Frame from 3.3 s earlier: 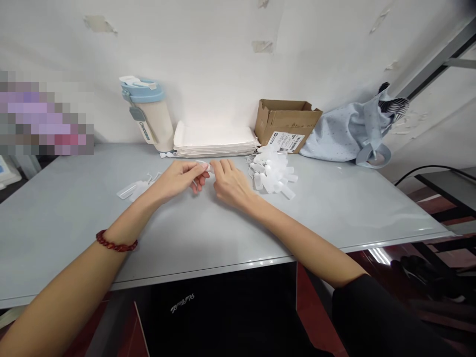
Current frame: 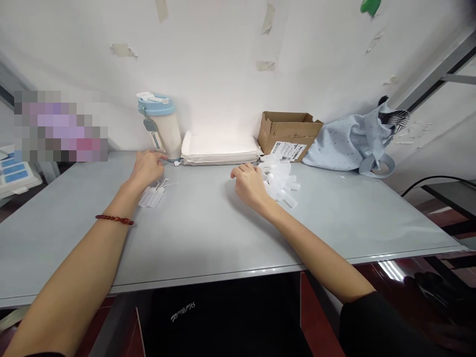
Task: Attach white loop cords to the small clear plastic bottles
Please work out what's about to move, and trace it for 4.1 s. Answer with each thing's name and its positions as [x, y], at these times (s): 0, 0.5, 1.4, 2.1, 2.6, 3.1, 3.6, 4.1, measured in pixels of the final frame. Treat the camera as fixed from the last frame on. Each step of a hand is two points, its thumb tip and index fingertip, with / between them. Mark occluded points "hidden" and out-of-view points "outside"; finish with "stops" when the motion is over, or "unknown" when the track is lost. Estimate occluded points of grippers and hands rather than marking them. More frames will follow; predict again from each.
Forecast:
small clear plastic bottle with white cord: [157, 198] [157, 198] [167, 194] [227, 178] [224, 181] [225, 182] stops
small white bottle cap: hidden hidden [158, 158] [213, 169] [217, 171] [220, 176] [220, 178] [219, 184]
left hand: [163, 166]/[169, 162] [159, 173]/[162, 172] [171, 162]/[167, 156] [214, 168]/[212, 163] [219, 171]/[218, 165] [223, 175]/[222, 170] [222, 178]/[222, 174] [222, 181]/[222, 186]
right hand: [243, 179]/[232, 180] [220, 190]/[213, 189] [165, 206]/[167, 185] [226, 179]/[224, 175] [225, 179]/[223, 186] [223, 180]/[220, 183] [224, 182]/[223, 183] [223, 187]/[222, 181]

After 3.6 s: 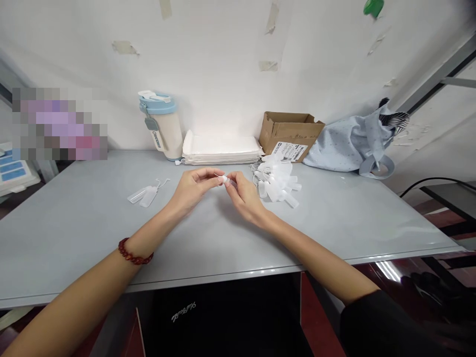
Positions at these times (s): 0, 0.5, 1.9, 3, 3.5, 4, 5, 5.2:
small clear plastic bottle with white cord: [227, 181] [226, 184] [222, 183] [225, 184] [226, 180] [228, 184] [278, 173] [278, 174]
small white bottle cap: [224, 178] [222, 184] [219, 183] [219, 187] [219, 180] [224, 184] hidden hidden
left hand: [225, 178]/[225, 174] [224, 181]/[224, 186] [224, 179]/[219, 191] [224, 178]/[216, 193] [223, 174]/[215, 190] [229, 180]/[222, 196] [214, 175]/[213, 174] [215, 176]/[213, 176]
right hand: [226, 182]/[225, 183] [225, 187]/[225, 181] [226, 181]/[228, 182] [227, 175]/[229, 181] [227, 181]/[225, 178] [227, 177]/[237, 190] [279, 171]/[280, 170] [281, 176]/[281, 171]

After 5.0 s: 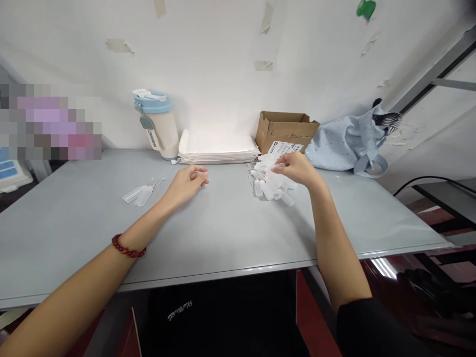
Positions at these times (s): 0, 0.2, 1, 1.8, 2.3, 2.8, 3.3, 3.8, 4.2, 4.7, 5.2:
small clear plastic bottle with white cord: [144, 196] [144, 196] [144, 196] [144, 196] [144, 196] [144, 196] [148, 199] [198, 187] [217, 190] [216, 192] [215, 193]
small white bottle cap: [173, 162] [173, 162] hidden [169, 163] [157, 167] [150, 156] [151, 157] [174, 162] [205, 179] [208, 182] [206, 186]
left hand: [209, 174]/[209, 173] [211, 175]/[209, 175] [175, 164]/[176, 162] [168, 167]/[171, 162] [159, 169]/[161, 167] [156, 158]/[154, 158] [157, 159]/[155, 158] [184, 163]/[181, 161] [212, 179]/[211, 179] stops
right hand: [274, 170]/[275, 169] [277, 175]/[277, 170] [274, 173]/[279, 173] [274, 164]/[279, 168] [212, 181]/[215, 182] [132, 211]/[144, 186] [143, 208]/[147, 187] [194, 196]/[195, 177] [217, 202]/[221, 181] [217, 205]/[217, 186] [227, 201]/[210, 199]

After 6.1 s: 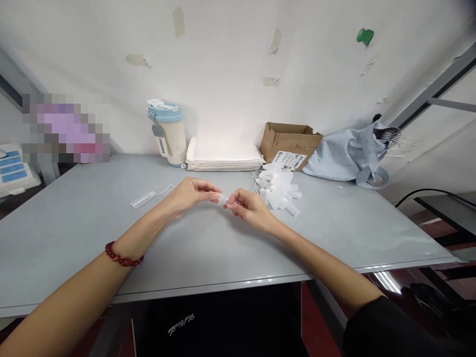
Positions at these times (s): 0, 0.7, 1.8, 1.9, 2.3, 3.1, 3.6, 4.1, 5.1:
left hand: [222, 195]/[221, 193] [227, 190]/[223, 199] [226, 189]/[222, 189] [227, 191]/[222, 190] [226, 191]/[223, 189] [228, 191]/[226, 188] [227, 191]/[217, 203] [228, 199]/[226, 196] [230, 198]/[225, 204]
right hand: [230, 206]/[231, 206] [236, 200]/[227, 206] [230, 200]/[233, 196] [230, 201]/[231, 197] [234, 199]/[228, 201] [229, 199]/[236, 190] [229, 203]/[233, 195] [229, 201]/[235, 192] [231, 197]/[230, 196]

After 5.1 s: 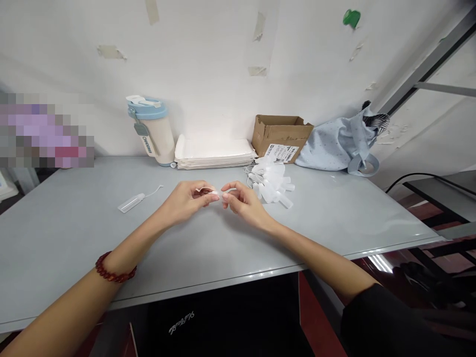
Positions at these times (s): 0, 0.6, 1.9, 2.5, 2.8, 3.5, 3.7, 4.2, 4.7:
small clear plastic bottle with white cord: [222, 196] [223, 195] [222, 195] [228, 200] [227, 185] [275, 163] [275, 163] hidden hidden
left hand: [220, 195]/[216, 201] [218, 189]/[210, 204] [223, 193]/[215, 208] [224, 203]/[221, 208] [219, 192]/[218, 193] [204, 186]/[204, 191] [188, 176]/[190, 175] [176, 172]/[177, 162] [176, 171]/[178, 161]
right hand: [222, 194]/[221, 193] [219, 199]/[221, 192] [223, 191]/[226, 196] [224, 190]/[240, 200] [231, 179]/[233, 187] [273, 162]/[269, 160] [272, 162]/[270, 159] [272, 158]/[272, 154] [269, 159]/[268, 156]

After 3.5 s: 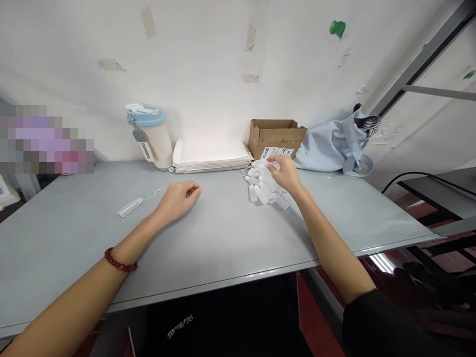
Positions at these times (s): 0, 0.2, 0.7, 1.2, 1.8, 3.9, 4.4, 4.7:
small clear plastic bottle with white cord: [130, 207] [130, 207] [130, 207] [130, 207] [130, 207] [179, 169] [235, 179] [226, 185]
small white bottle cap: [171, 170] [171, 170] hidden hidden hidden hidden [204, 184] [207, 185]
left hand: [202, 190]/[201, 195] [186, 180]/[188, 179] [175, 176]/[175, 167] [174, 175]/[176, 166] [178, 183]/[182, 174] [201, 181]/[202, 181] [206, 181]/[203, 182] [208, 183]/[207, 181]
right hand: [269, 165]/[265, 163] [268, 164]/[266, 162] [268, 161]/[267, 157] [265, 162]/[264, 159] [260, 165]/[258, 162] [190, 172]/[178, 169] [230, 181]/[234, 175] [227, 187]/[232, 185]

